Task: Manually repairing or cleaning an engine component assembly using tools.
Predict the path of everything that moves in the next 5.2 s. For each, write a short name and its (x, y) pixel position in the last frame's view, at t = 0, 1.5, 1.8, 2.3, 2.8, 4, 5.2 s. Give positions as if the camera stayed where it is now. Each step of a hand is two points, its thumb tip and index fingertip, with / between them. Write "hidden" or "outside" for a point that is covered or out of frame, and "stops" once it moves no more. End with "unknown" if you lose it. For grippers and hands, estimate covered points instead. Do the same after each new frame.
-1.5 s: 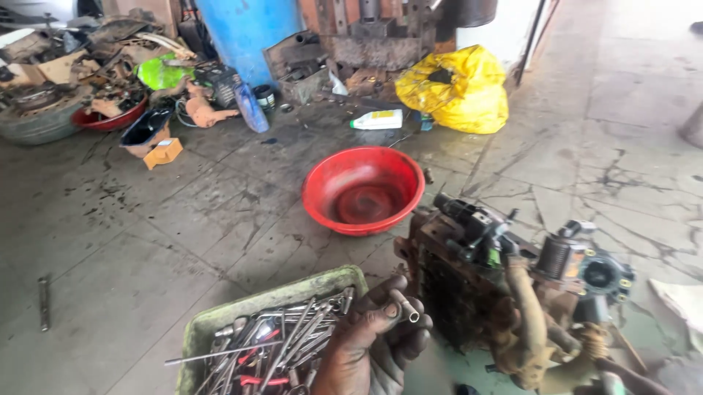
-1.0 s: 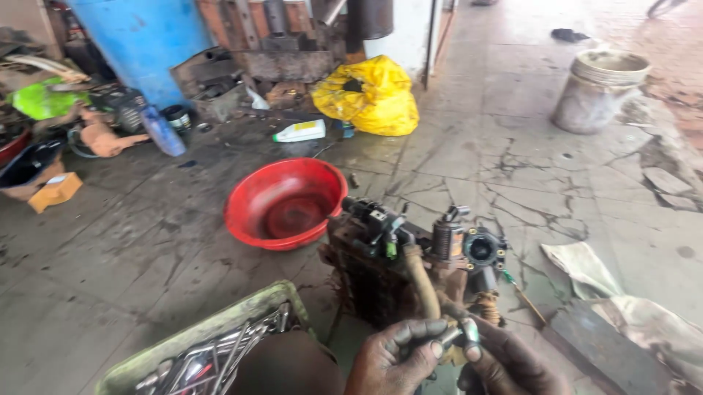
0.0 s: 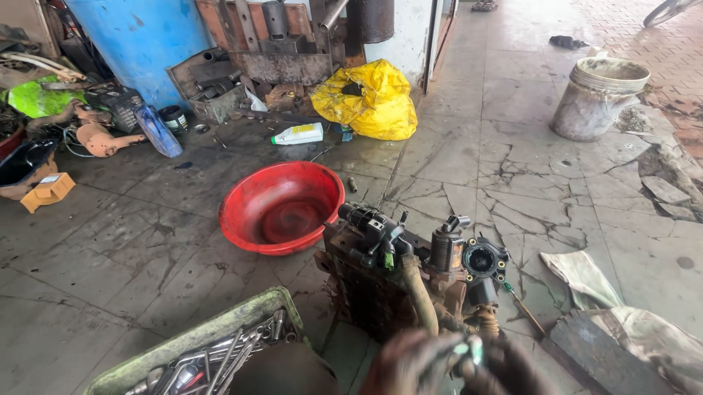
ratchet wrench with dark handle: (476, 358) (456, 305) (445, 277) (454, 294) (460, 223) (459, 215) (456, 303)
long metal socket: (450, 352) (425, 257) (420, 253) (427, 258) (431, 260) (435, 260) (427, 257)
left hand: (453, 362)/(453, 334) (397, 251)/(410, 234) (395, 244)/(405, 227) (413, 258)/(416, 243) (426, 269)/(424, 254) (428, 272)/(423, 251) (404, 270)/(403, 256)
right hand: (473, 360)/(475, 333) (438, 271)/(450, 255) (438, 281)/(448, 237) (450, 257)/(450, 256) (451, 254)/(455, 249) (450, 253)/(458, 263) (457, 288)/(448, 272)

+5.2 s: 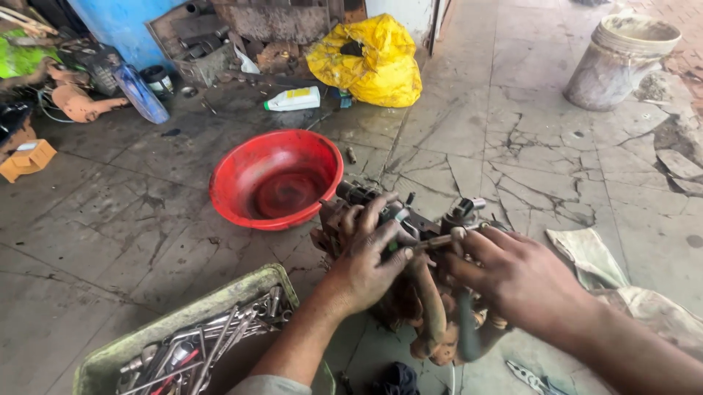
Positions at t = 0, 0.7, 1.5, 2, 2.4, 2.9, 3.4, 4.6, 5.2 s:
ratchet wrench with dark handle: (465, 294) (424, 188) (426, 220) (428, 183) (437, 195) (440, 289) (437, 196) hidden (446, 392)
long metal socket: (435, 241) (428, 240) (430, 239) (432, 239) (427, 241) (428, 242) (429, 243) hidden outside
left hand: (408, 255)/(408, 240) (418, 256)/(411, 240) (414, 259)/(406, 224) (409, 258)/(404, 237) (408, 256)/(403, 241) (402, 255)/(398, 218) (410, 258)/(407, 237) (398, 241)/(401, 230) (250, 368)/(258, 316)
right hand: (467, 276)/(458, 260) (437, 223)/(446, 227) (433, 226)/(441, 226) (431, 219)/(436, 214) (442, 228)/(444, 227) (453, 272)/(423, 258) (431, 240)/(435, 234) (553, 357)/(543, 359) (494, 362)/(479, 347)

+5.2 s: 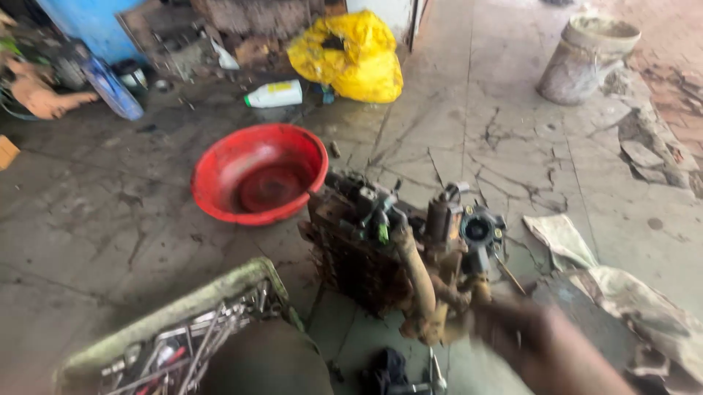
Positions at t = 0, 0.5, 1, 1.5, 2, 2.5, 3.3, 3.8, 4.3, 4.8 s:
left hand: (263, 331)/(266, 287) (140, 335)/(153, 320) (407, 192)/(392, 176) (390, 190)/(384, 188) (393, 190)/(386, 180) (401, 187)/(379, 177) (377, 240)/(361, 238) (396, 257)/(399, 249) (403, 245)/(406, 247) (406, 242)/(413, 245)
right hand: (474, 337)/(460, 325) (389, 253)/(413, 262) (390, 259)/(417, 267) (391, 273)/(415, 280) (404, 276)/(422, 279) (393, 253)/(406, 236) (398, 266)/(405, 229) (427, 246)/(426, 237) (431, 254)/(422, 232) (520, 253)/(519, 239)

